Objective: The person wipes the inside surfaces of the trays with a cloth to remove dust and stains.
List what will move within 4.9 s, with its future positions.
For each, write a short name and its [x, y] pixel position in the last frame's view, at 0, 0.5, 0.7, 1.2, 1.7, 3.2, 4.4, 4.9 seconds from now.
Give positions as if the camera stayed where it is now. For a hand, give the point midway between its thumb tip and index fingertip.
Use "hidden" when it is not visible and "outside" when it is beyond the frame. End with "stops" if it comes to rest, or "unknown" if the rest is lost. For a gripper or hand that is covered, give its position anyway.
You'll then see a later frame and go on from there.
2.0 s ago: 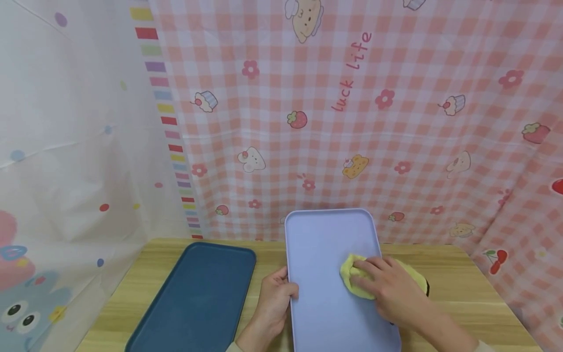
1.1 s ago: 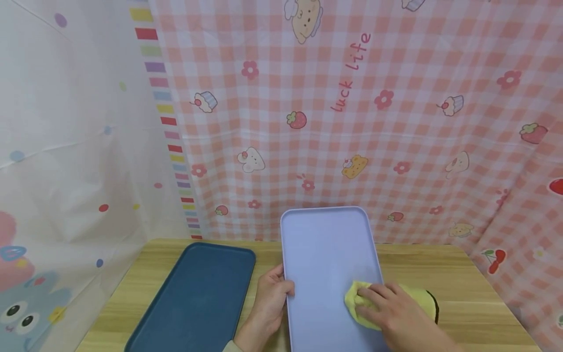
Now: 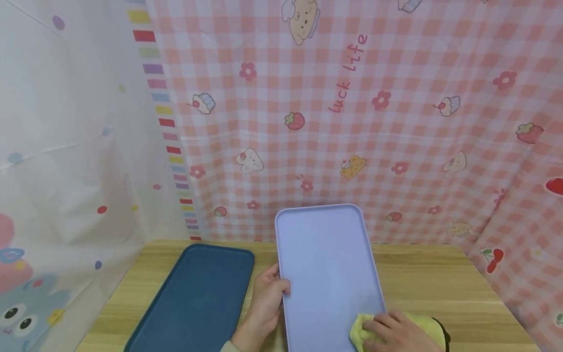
lavender plastic tray: [330, 276] [330, 276] [330, 276] [332, 281] [336, 288] [336, 302] [346, 305] [350, 306]
yellow cleaning cloth: [389, 333] [399, 334] [403, 333] [424, 318] [433, 298] [441, 300] [439, 299] [435, 298]
left hand: [290, 272] [290, 272] [290, 272] [291, 273] [296, 278] [302, 289] [302, 302] [302, 301]
right hand: [359, 348] [368, 349] [371, 347] [390, 323] [421, 296] [430, 296] [427, 295] [425, 294]

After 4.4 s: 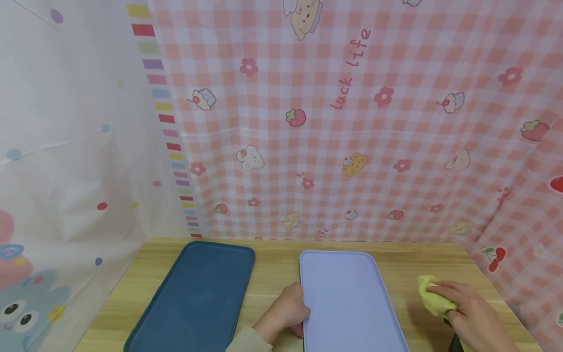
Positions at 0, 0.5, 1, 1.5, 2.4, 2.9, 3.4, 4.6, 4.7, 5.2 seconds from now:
dark blue plastic tray: [198, 297] [198, 297] [198, 297] [198, 297] [198, 297] [202, 295] [205, 293] [227, 286] [232, 284] [259, 279]
left hand: [302, 299] [302, 299] [280, 273] [231, 260] [174, 278] [166, 292] [173, 291] [200, 282] [203, 280] [225, 277]

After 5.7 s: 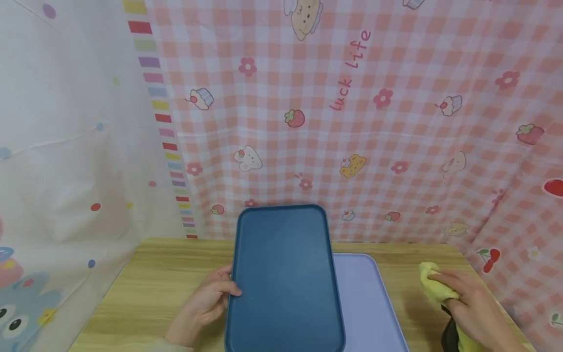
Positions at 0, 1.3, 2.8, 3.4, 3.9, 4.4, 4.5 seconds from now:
dark blue plastic tray: [284, 278] [328, 279] stops
yellow cleaning cloth: [441, 286] [384, 233] [361, 225] [332, 220] [318, 220] [313, 229] [313, 231]
left hand: [248, 274] [288, 279] stops
right hand: [428, 280] [378, 228] [341, 223] [314, 223] [299, 224] [292, 233] [291, 236]

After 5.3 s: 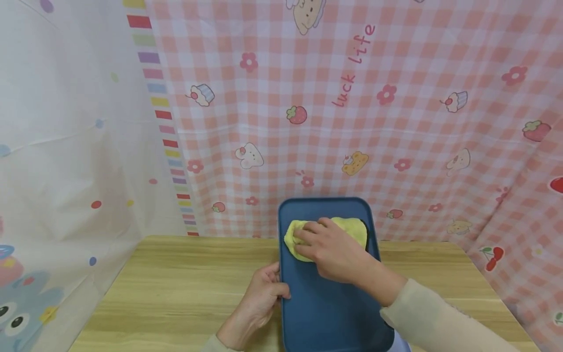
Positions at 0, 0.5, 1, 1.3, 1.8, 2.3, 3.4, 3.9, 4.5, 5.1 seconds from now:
yellow cleaning cloth: [319, 238] [346, 236] [368, 236] [377, 236] [379, 245] [376, 250] [349, 254] [332, 257] [316, 261] [316, 271]
right hand: [300, 245] [324, 242] [347, 241] [355, 238] [357, 248] [354, 254] [329, 258] [313, 262] [297, 266] [296, 278]

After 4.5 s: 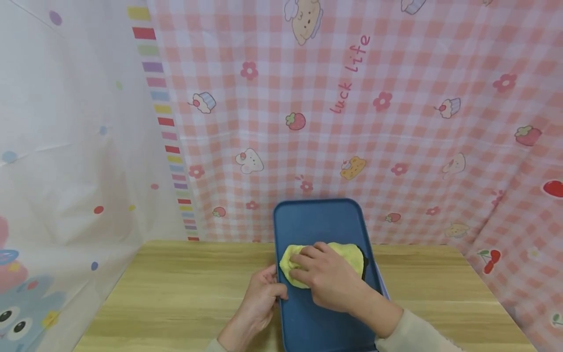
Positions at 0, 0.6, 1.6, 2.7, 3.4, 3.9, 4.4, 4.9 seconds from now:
yellow cleaning cloth: [316, 264] [315, 273] [345, 275] [382, 271] [381, 282] [360, 284] [339, 285] [322, 292]
right hand: [297, 268] [296, 280] [325, 282] [360, 274] [357, 286] [340, 288] [320, 292] [305, 301]

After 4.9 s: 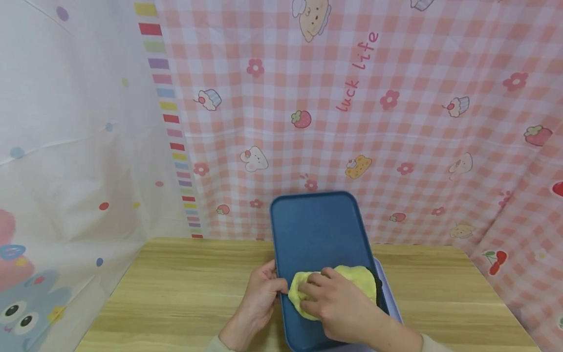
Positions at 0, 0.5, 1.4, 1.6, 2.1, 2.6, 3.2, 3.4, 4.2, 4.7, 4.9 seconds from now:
yellow cleaning cloth: [326, 291] [324, 298] [368, 293] [377, 292] [394, 296] [400, 309] [387, 313] [378, 314] [333, 317] [327, 313] [326, 309]
right hand: [309, 300] [307, 311] [348, 300] [355, 298] [370, 302] [375, 317] [358, 329] [350, 329] [306, 344] [299, 338] [302, 326]

